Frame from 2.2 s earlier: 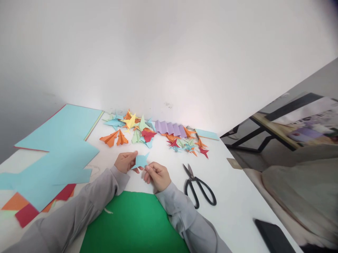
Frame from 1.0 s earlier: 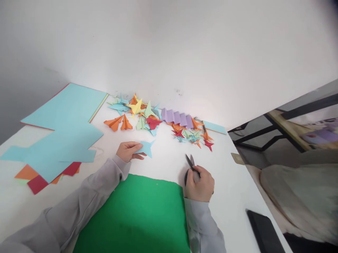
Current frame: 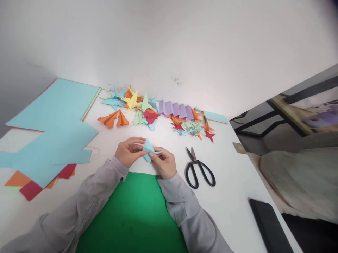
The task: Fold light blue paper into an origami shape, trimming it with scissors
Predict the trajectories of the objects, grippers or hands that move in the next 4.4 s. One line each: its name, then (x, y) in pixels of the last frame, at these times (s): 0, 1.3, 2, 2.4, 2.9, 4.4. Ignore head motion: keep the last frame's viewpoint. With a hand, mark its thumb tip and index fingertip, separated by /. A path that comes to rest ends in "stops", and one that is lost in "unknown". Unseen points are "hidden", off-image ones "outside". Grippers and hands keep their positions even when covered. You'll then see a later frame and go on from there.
left hand: (149, 153)/(146, 144) (146, 149)/(142, 141) (149, 154)/(144, 144) (146, 149)/(146, 142) (148, 150)/(145, 144) (148, 152)/(151, 149)
right hand: (149, 153)/(149, 150) (154, 149)/(154, 147) (156, 152)/(152, 151) (153, 152)/(151, 148) (153, 152)/(152, 148) (149, 156)/(148, 155)

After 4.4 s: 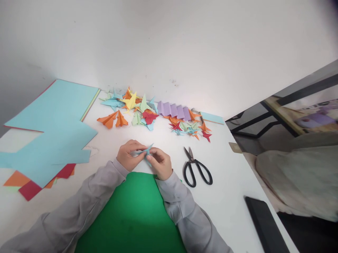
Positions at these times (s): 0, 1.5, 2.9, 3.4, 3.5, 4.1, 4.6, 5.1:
left hand: (146, 152)/(149, 149) (148, 153)/(147, 144) (148, 151)/(144, 148) (144, 148)/(141, 137) (144, 148)/(141, 137) (145, 148)/(143, 143) (145, 148)/(141, 147) (149, 153)/(143, 151)
right hand: (147, 156)/(146, 154) (150, 152)/(155, 148) (151, 152)/(152, 147) (150, 153)/(151, 147) (151, 152)/(152, 147) (153, 149)/(155, 146) (153, 149)/(162, 139) (154, 148)/(151, 151)

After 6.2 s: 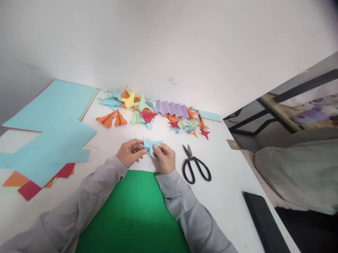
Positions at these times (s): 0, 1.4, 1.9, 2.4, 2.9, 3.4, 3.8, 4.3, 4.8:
light blue origami piece: (151, 146) (144, 148) (145, 152) (145, 149) (145, 151) (140, 155) (144, 146) (146, 148) (143, 146)
left hand: (148, 150)/(145, 144) (144, 144)/(143, 146) (145, 151)/(142, 145) (146, 152)/(143, 140) (146, 148)/(142, 139) (146, 150)/(141, 140) (147, 153)/(140, 141) (148, 151)/(139, 145) (145, 149)/(136, 144)
right hand: (154, 145)/(154, 152) (144, 154)/(148, 149) (147, 149)/(147, 150) (148, 150)/(149, 148) (142, 155)/(145, 157) (142, 158)/(144, 162) (145, 152)/(146, 158) (143, 159)/(147, 154) (196, 166)/(198, 158)

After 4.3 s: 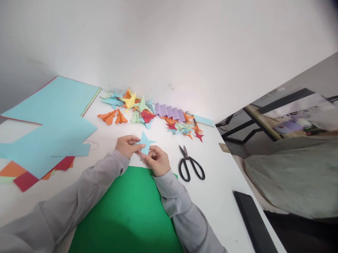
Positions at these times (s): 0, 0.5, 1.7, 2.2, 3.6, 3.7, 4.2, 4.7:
black scissors: (188, 160) (187, 160) (164, 170) (158, 176) (155, 175) stops
right hand: (143, 154)/(146, 150) (191, 164)/(193, 157) (164, 174)/(157, 162) (159, 182)/(151, 170) (155, 177)/(149, 169) stops

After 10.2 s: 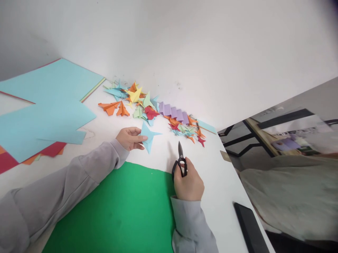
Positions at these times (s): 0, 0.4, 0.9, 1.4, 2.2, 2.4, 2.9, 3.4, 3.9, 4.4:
light blue origami piece: (148, 136) (149, 138) (149, 138) (152, 147) (153, 145) (151, 139) (153, 144) stops
black scissors: (181, 161) (185, 162) (185, 162) (188, 163) stops
left hand: (151, 139)/(144, 136) (151, 143)/(147, 137) (151, 142)/(145, 131) (153, 148)/(154, 141) (155, 147)/(147, 142) (153, 140)/(144, 137) (154, 144)/(146, 136) (155, 152)/(155, 146) (155, 151)/(154, 147) (155, 147)/(149, 144)
right hand: (177, 165)/(184, 158) (183, 166)/(185, 159) (184, 163)/(185, 164) (151, 150)/(154, 140) (162, 143)/(164, 139) (158, 148)/(160, 138) (150, 150)/(149, 136) (158, 148)/(152, 138) (156, 147)/(153, 138) (155, 147)/(151, 138)

